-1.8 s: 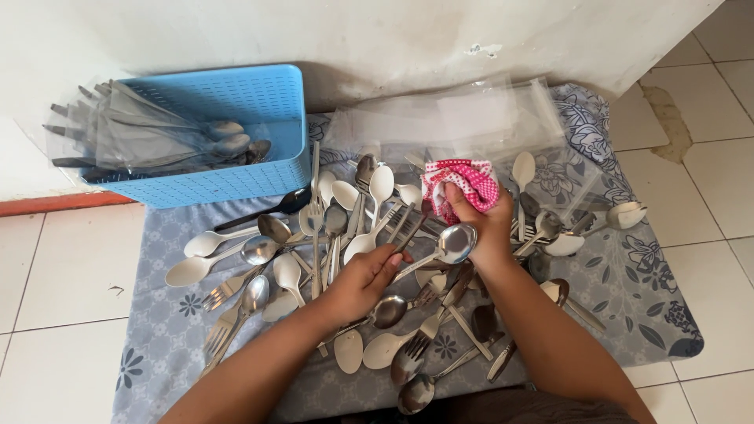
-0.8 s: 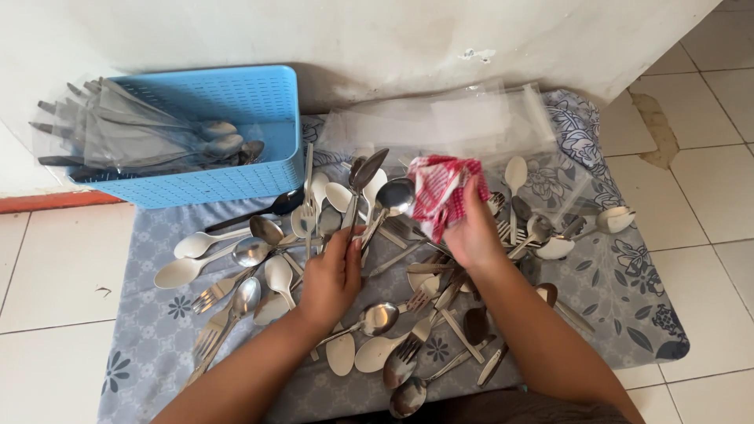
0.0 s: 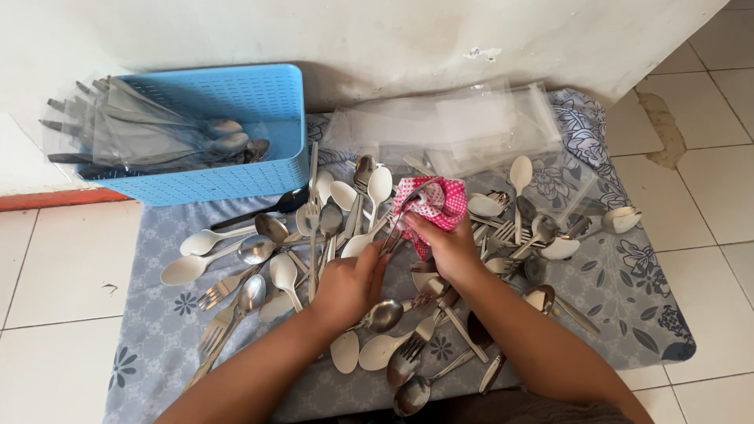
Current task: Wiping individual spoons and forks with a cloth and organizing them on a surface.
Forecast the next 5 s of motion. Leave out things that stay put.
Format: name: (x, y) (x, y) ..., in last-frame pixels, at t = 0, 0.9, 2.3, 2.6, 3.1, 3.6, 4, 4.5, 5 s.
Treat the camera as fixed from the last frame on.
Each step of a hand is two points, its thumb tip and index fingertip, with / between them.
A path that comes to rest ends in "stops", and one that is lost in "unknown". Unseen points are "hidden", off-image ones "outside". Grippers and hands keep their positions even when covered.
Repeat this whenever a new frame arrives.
pink checkered cloth: (431, 206) (442, 200) (414, 217) (420, 217) (434, 204) (481, 184) (444, 185) (430, 213) (431, 207)
pair of metal spoons: (398, 226) (399, 224) (382, 234) (390, 217) (396, 225) (395, 212) (411, 234) (417, 255) (417, 255)
left hand: (386, 257)/(386, 243) (384, 254)/(387, 243) (379, 255)/(379, 240) (381, 256)/(381, 240) (386, 256)/(390, 239) (374, 249)/(387, 238) (382, 258)/(396, 253) (388, 269)/(407, 268) (391, 261)/(405, 266)
right hand: (405, 221)/(415, 198) (424, 208)/(440, 182) (398, 240)/(404, 210) (399, 230)/(409, 206) (419, 213)/(428, 200) (462, 177)/(480, 165) (474, 169)/(446, 164) (430, 246)/(418, 221) (410, 218)/(415, 197)

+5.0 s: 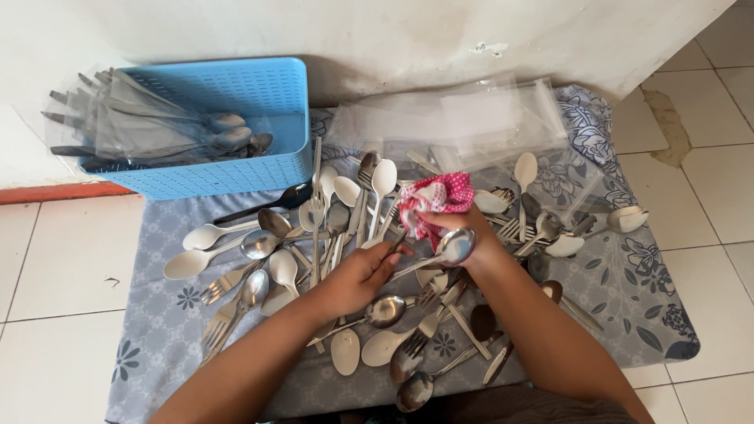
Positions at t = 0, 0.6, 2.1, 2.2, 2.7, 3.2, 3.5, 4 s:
pink checkered cloth: (437, 200) (458, 190) (428, 205) stops
pair of metal spoons: (422, 249) (424, 241) (396, 197) (399, 200) (398, 197) (424, 184) (442, 177) (444, 177)
left hand: (395, 255)/(409, 259) (394, 250)/(410, 255) (381, 246)/(386, 220) (381, 250)/(386, 211) (399, 256)/(389, 215) (387, 221)/(379, 197) (397, 177)/(390, 137) (363, 128)/(365, 120)
right hand: (414, 212)/(419, 191) (430, 197)/(445, 181) (385, 245)/(376, 232) (385, 244)/(374, 230) (396, 235)/(389, 235) (415, 205)/(413, 212) (432, 197)/(425, 204) (433, 195)/(426, 201)

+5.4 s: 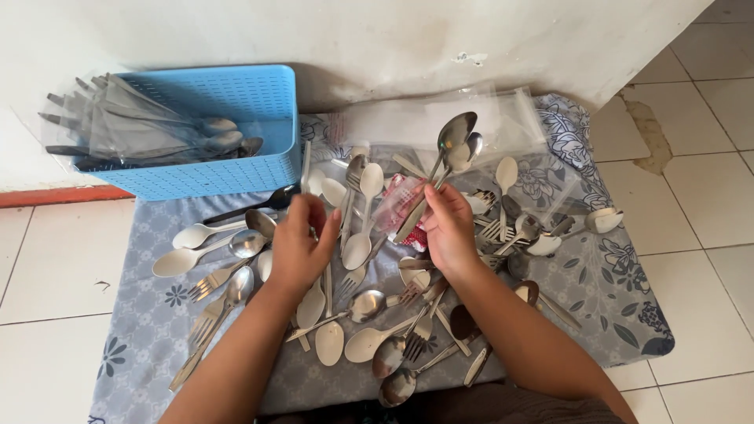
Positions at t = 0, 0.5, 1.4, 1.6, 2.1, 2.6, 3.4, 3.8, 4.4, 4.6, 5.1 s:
pair of metal spoons: (442, 165) (413, 193) (365, 232) (361, 237) (360, 237) (358, 221) (334, 198) (343, 189) (383, 248) (384, 252) (359, 245)
clear plastic bag: (371, 212) (369, 225) (284, 161) (282, 159) (291, 160) (319, 160) (308, 177) (315, 167) (372, 258) (372, 264) (357, 247)
left hand: (339, 214)/(324, 210) (342, 221)/(365, 211) (294, 196)/(276, 171) (295, 196)/(276, 170) (318, 202)/(294, 171) (343, 216)/(333, 200) (322, 204)/(303, 182) (359, 241)/(343, 203) (346, 233)/(375, 248) (370, 264)/(374, 260) (358, 243)/(358, 227)
right hand: (425, 186)/(423, 193) (395, 218)/(393, 221) (377, 248)/(376, 250) (376, 254)/(376, 263) (372, 256)/(371, 266) (371, 239)/(366, 245) (384, 222)/(379, 204) (395, 215)/(397, 205) (418, 197)/(416, 188) (418, 196)/(410, 185) (384, 238)/(378, 193)

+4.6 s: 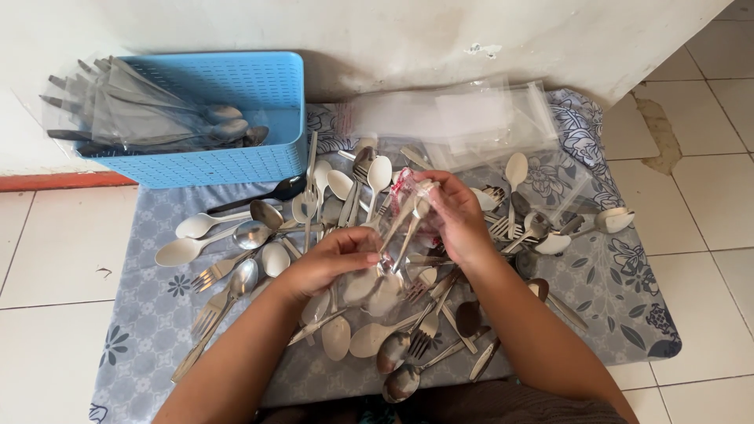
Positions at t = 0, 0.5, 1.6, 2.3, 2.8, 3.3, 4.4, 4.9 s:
pair of metal spoons: (391, 247) (367, 239) (384, 262) (385, 255) (383, 252) (384, 255) (365, 229) (155, 96)
clear plastic bag: (379, 259) (364, 241) (384, 247) (384, 238) (383, 234) (386, 231) (365, 229) (140, 92)
left hand: (377, 259)/(381, 255) (365, 238)/(366, 221) (379, 254)/(380, 230) (362, 232)/(363, 218) (361, 231)/(366, 218) (366, 240)/(372, 232) (349, 211)/(333, 210) (84, 83)/(74, 104)
right hand: (429, 190)/(420, 179) (393, 233)/(387, 186) (391, 243)/(390, 196) (405, 239)/(429, 191) (412, 224)/(414, 195) (418, 221)/(414, 200) (395, 217)/(400, 184) (378, 254)/(373, 217)

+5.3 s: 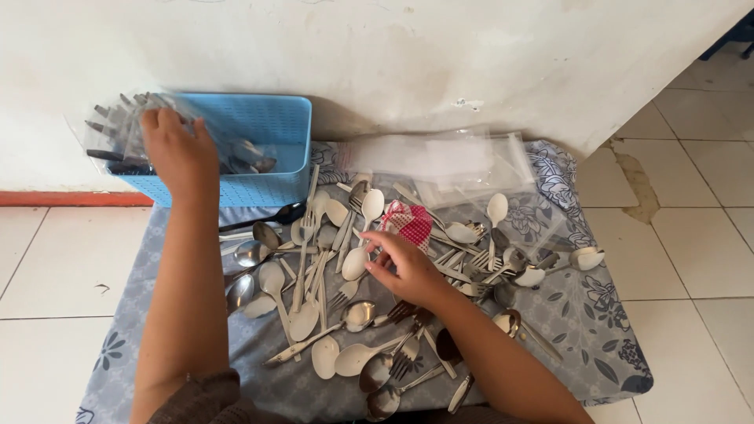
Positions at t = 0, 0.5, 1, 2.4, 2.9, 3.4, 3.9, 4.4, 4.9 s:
pink checkered cloth: (406, 223) (406, 223) (406, 223) (415, 206) (401, 218) stops
metal spoon: (345, 322) (345, 322) (345, 322) (345, 322) (345, 322) (373, 236) (328, 211) (318, 204) (314, 201)
left hand: (197, 125)/(186, 126) (178, 137)/(139, 136) (266, 209)/(251, 164) (324, 295)/(288, 260) (349, 292)/(340, 245) (371, 251)/(373, 239) (334, 218)/(348, 217) (330, 216)/(340, 200) (333, 219)/(333, 191)
right hand: (368, 266)/(361, 235) (370, 267)/(362, 234) (386, 242)/(379, 227) (406, 217)/(407, 193) (366, 298)/(375, 266) (391, 229)/(392, 218) (407, 276)/(398, 264) (440, 227)/(448, 215) (468, 185)/(465, 180)

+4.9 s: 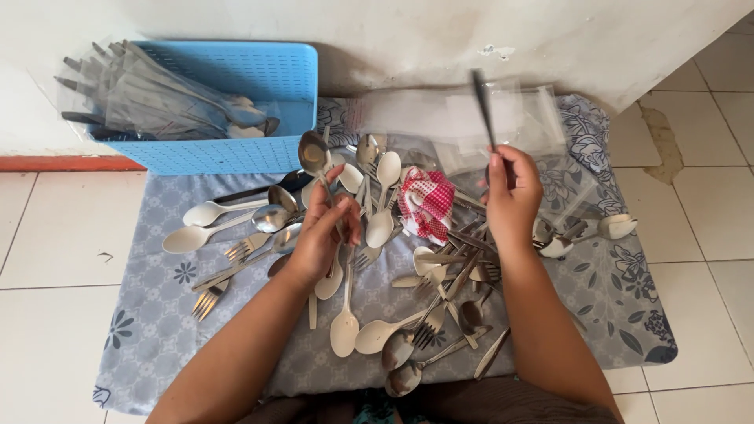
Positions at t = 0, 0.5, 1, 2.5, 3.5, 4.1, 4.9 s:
metal spoon: (323, 183) (359, 196) (385, 209) (347, 182) (367, 187) (362, 185) (325, 176)
metal spoon: (489, 135) (402, 210) (418, 231) (364, 186) (382, 203) (382, 203) (346, 172)
metal fork: hidden hidden hidden (535, 180) (497, 175) (435, 188) (426, 139)
left hand: (342, 200)/(341, 166) (361, 216)/(370, 180) (385, 238)/(408, 210) (349, 214)/(359, 196) (366, 230)/(357, 205) (363, 229)/(356, 202) (350, 207)/(329, 181)
right hand: (497, 159)/(492, 153) (433, 198)/(437, 180) (433, 199)/(436, 196) (571, 155)/(573, 163) (549, 165)/(521, 162) (446, 203)/(436, 190) (440, 197)/(455, 167)

